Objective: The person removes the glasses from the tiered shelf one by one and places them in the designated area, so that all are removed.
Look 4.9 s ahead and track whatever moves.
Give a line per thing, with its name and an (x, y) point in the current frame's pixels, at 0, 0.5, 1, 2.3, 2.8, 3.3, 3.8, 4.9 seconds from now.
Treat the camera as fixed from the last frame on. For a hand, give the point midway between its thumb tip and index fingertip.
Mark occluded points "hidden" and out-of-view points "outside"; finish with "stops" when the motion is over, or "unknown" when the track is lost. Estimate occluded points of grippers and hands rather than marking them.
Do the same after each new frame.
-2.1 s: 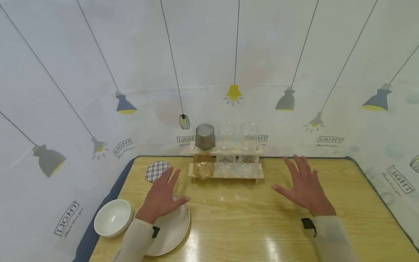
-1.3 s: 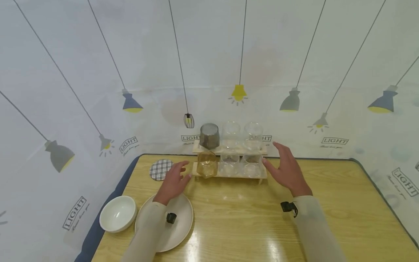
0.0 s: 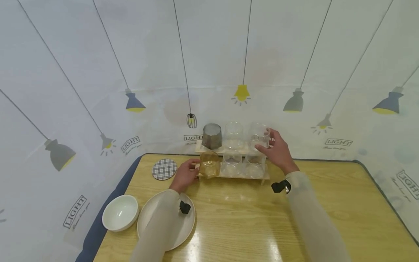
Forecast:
clear faceted glass: (259, 136) (277, 142) (285, 173) (238, 208) stops
right hand: (259, 135) (276, 142) (285, 171) (239, 204) (240, 197) (239, 171) (239, 137) (237, 130)

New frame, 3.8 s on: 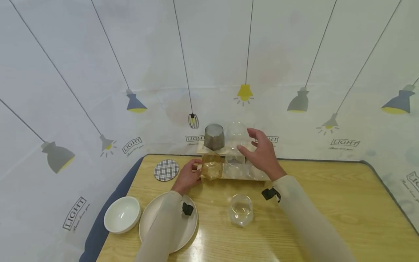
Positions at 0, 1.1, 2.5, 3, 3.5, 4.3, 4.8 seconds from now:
clear faceted glass: (237, 135) (240, 134) (271, 198) (270, 209) (272, 210) stops
right hand: (242, 138) (240, 131) (269, 193) (266, 203) (270, 204) (270, 173) (254, 150)

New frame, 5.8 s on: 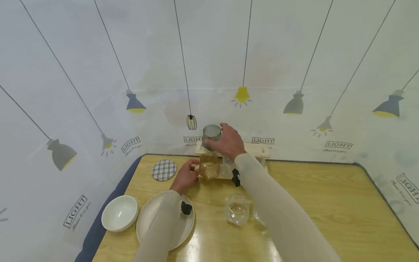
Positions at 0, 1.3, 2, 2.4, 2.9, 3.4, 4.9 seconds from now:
smoky gray glass: (211, 137) (214, 132) (254, 159) (279, 174) (298, 192) (302, 208) (294, 202)
right hand: (214, 133) (213, 129) (250, 154) (274, 170) (293, 184) (295, 200) (283, 176)

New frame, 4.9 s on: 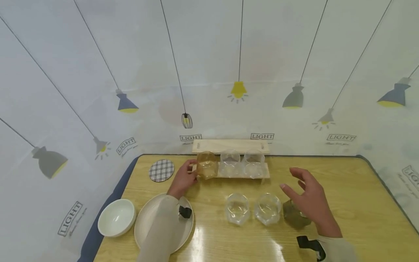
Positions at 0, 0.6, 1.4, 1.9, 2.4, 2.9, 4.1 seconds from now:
clear faceted glass: (253, 164) (253, 164) (253, 163) (255, 164) (255, 170) (249, 201) (240, 241)
right hand: (283, 174) (261, 159) (248, 157) (250, 157) (248, 164) (242, 194) (234, 234)

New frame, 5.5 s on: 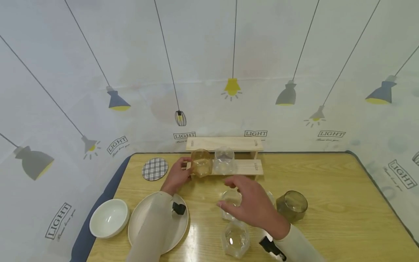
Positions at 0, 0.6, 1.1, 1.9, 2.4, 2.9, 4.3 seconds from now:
clear faceted glass: (224, 162) (224, 162) (223, 159) (226, 161) (238, 171) (256, 197) (268, 237)
right hand: (220, 189) (221, 153) (223, 154) (223, 156) (233, 165) (251, 188) (263, 227)

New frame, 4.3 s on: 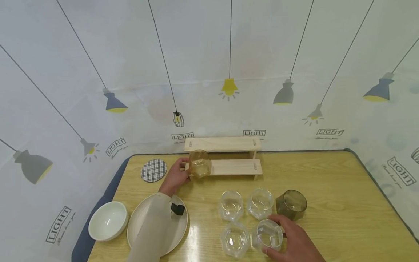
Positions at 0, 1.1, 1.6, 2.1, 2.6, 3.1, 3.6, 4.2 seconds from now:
amber faceted glass: (200, 164) (200, 164) (200, 164) (199, 163) (199, 163) (206, 165) (225, 174) (265, 199)
right hand: (262, 227) (238, 177) (211, 157) (199, 155) (198, 159) (203, 160) (221, 170) (261, 191)

